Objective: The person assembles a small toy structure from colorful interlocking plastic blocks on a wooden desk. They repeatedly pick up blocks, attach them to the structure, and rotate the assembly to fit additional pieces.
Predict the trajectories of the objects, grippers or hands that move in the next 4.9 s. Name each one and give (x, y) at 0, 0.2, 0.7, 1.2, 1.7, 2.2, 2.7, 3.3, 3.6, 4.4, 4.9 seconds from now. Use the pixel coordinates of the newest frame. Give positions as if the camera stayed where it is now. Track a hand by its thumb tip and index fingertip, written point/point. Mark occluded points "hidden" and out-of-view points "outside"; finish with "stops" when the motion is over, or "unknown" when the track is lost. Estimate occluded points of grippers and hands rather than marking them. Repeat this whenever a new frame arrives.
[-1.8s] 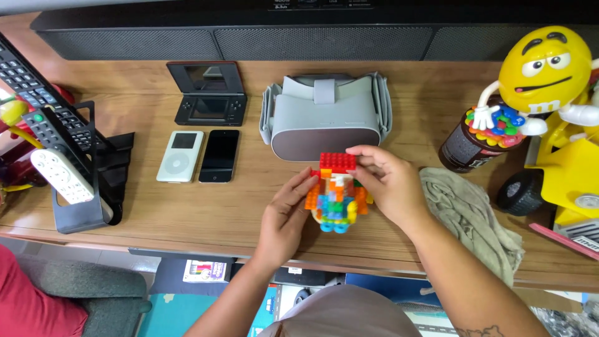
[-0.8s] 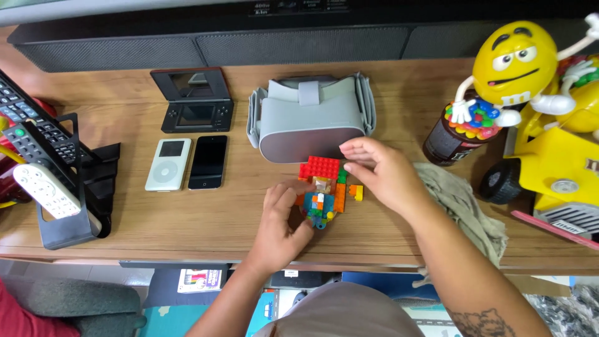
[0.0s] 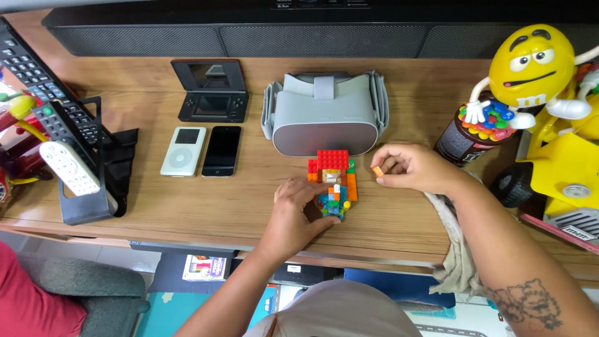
colorful toy block structure: (332, 183) (331, 182) (337, 178) (338, 177) (331, 179) (333, 183) (334, 179) (344, 176) (345, 176) (347, 180) (350, 179)
small yellow brick: (368, 186) (367, 186) (371, 174) (376, 173) (364, 185) (364, 185) (358, 193) hidden hidden (358, 180) (358, 179)
small orange brick: (378, 171) (374, 180) (379, 172) (384, 174) (371, 185) (370, 184) (365, 191) (356, 185) (354, 186) (363, 175) (363, 174)
left hand: (334, 221)/(328, 189) (333, 215)/(324, 189) (330, 218)/(325, 190) (336, 213)/(329, 184) (336, 212)/(326, 187) (330, 200)/(325, 176) (340, 202)/(336, 179) (339, 196)/(340, 178) (338, 196)/(341, 179) (326, 190)/(333, 173) (333, 194)/(338, 180)
right hand: (378, 184)/(373, 169) (372, 195)/(363, 172) (376, 187)/(377, 162) (374, 185)/(382, 166) (361, 190)/(369, 176) (364, 189)/(369, 173) (361, 199)/(363, 183) (357, 187)/(355, 175) (356, 189)/(353, 177) (365, 180)/(363, 172) (368, 178)/(365, 168)

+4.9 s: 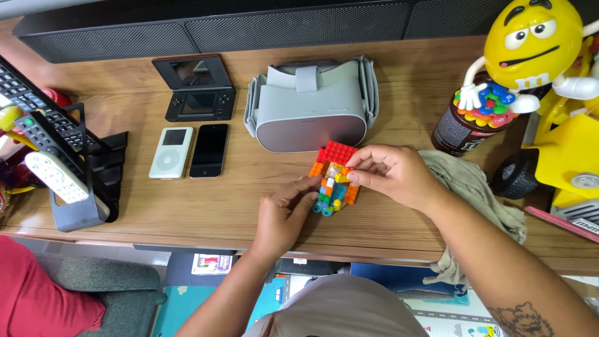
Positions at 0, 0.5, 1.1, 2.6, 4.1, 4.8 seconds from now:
small yellow brick: (341, 178) (338, 178) (304, 176) (318, 191) (313, 189) (316, 186)
small orange brick: (346, 172) (345, 175) (312, 171) (328, 185) stops
left hand: (315, 194)/(320, 179) (317, 195)/(320, 180) (312, 181)/(308, 170) (338, 189)/(334, 179) (328, 193)/(296, 171) (332, 194)/(327, 169)
right hand: (351, 176)/(348, 166) (346, 181)/(348, 169) (337, 190)/(339, 178) (336, 174)/(335, 178) (322, 191)/(316, 181) (326, 187)/(325, 180)

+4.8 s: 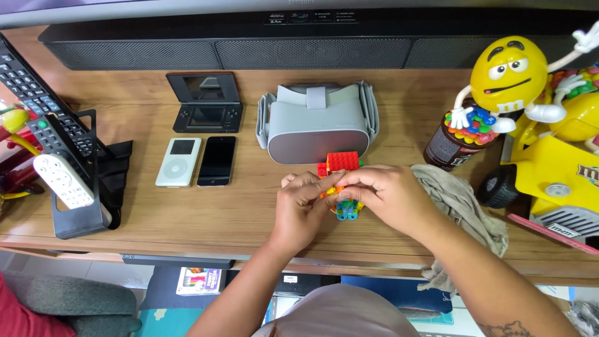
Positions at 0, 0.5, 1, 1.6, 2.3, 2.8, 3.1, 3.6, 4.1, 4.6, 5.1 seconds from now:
colorful toy block structure: (343, 183) (343, 183) (343, 183) (337, 185) (338, 184) (339, 182) (337, 181) (327, 189) (332, 188) (339, 184) (345, 178)
small yellow brick: (330, 191) (327, 189) (304, 176) hidden hidden hidden hidden hidden hidden (294, 187) (303, 196)
small orange brick: (339, 189) (335, 187) (352, 172) (342, 190) (340, 189) (339, 191) (339, 189) (371, 198) (370, 197) hidden hidden
left hand: (344, 199)/(341, 176) (336, 196)/(339, 173) (311, 181)/(323, 170) (332, 215)/(333, 188) (342, 221)/(334, 198) (345, 217)/(334, 192) (344, 213)/(334, 192) (317, 214)/(318, 193) (307, 216)/(313, 194) (325, 220)/(324, 198) (333, 223)/(321, 185)
right hand: (341, 191)/(339, 185) (337, 190)/(335, 184) (356, 177)/(349, 165) (347, 191)/(336, 182) (347, 191)/(337, 188) (338, 198)/(336, 188) (340, 194)/(337, 185) (370, 209)/(370, 200) (367, 207)/(368, 195) (359, 196)/(350, 173) (365, 182)/(360, 167)

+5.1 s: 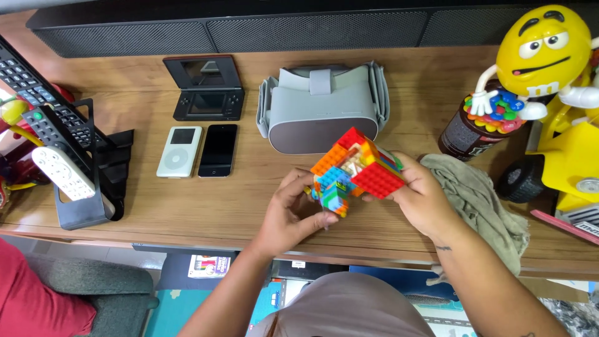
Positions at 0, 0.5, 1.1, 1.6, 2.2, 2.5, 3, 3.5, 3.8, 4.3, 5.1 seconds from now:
colorful toy block structure: (354, 171) (368, 178) (363, 178) (365, 178) (356, 172) (362, 175) (353, 173) (345, 181) (342, 182) (340, 182) (338, 185)
small yellow brick: (308, 191) (320, 203) (319, 198) (322, 201) (320, 196) (324, 197) (323, 195) (301, 190) (306, 194) (319, 192) (340, 194)
left hand: (339, 221)/(327, 179) (365, 219)/(345, 182) (357, 213)/(337, 189) (359, 213)/(338, 190) (357, 212)/(332, 185) (359, 213)/(337, 182) (362, 215)/(334, 182) (314, 220)/(297, 162) (308, 198)/(307, 169) (322, 200)/(312, 186) (337, 194)/(340, 187)
right hand: (376, 176)/(370, 159) (376, 174)/(363, 155) (383, 179)/(378, 170) (374, 178)/(372, 168) (363, 186)/(358, 173) (364, 187)/(362, 173) (361, 181)/(363, 168) (365, 190)/(370, 158) (361, 193)/(368, 160) (357, 195)/(365, 159) (359, 194)/(356, 183)

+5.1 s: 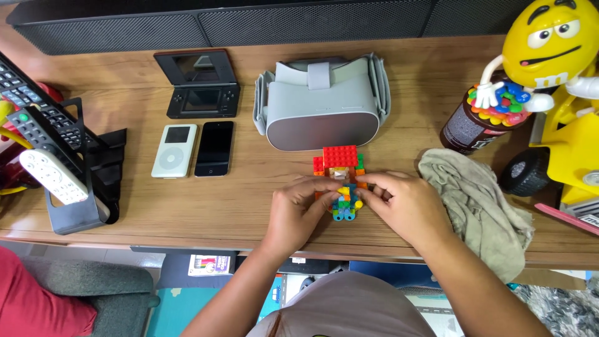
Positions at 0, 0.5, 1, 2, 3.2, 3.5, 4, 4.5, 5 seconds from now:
small yellow brick: (343, 191) (348, 189) (347, 189) (344, 191) (369, 182) (370, 182) (400, 175) (396, 170) (386, 171)
left hand: (340, 191)/(343, 184) (346, 198)/(342, 184) (340, 195)/(343, 184) (337, 195)/(344, 187) (345, 219)/(346, 187) (347, 216)/(340, 186) (344, 217)/(340, 188) stops
right hand: (362, 191)/(359, 180) (354, 190)/(345, 179) (349, 189)/(344, 176) (354, 193)/(349, 190) (376, 182)/(375, 174) (378, 181)/(377, 173) (409, 179)/(409, 168) (403, 178)/(408, 170) (393, 178)/(400, 172)

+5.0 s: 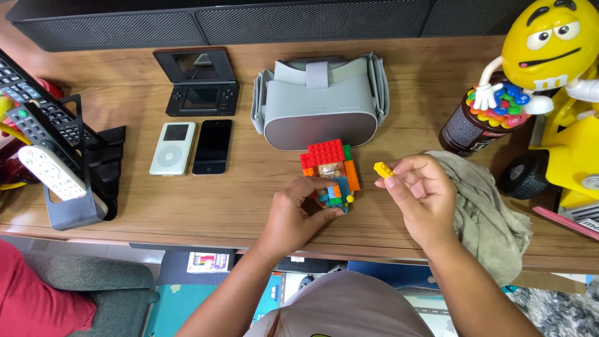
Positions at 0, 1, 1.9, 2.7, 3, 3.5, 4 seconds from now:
colorful toy block structure: (330, 174) (331, 181) (343, 181) (346, 178) (345, 179) (342, 179) (332, 180)
small yellow brick: (384, 170) (348, 183) (347, 182) (339, 182) (338, 182) (336, 183) (329, 185)
left hand: (340, 213)/(334, 186) (332, 225)/(321, 192) (327, 219)/(332, 181) (329, 217)/(338, 173) (328, 217)/(336, 170) (329, 218)/(334, 173) (349, 222)/(322, 183)
right hand: (390, 178)/(397, 172) (358, 189)/(353, 177) (355, 186)/(356, 186) (355, 189)/(347, 184) (356, 192)/(345, 184) (355, 190)/(343, 186) (356, 184)/(340, 185)

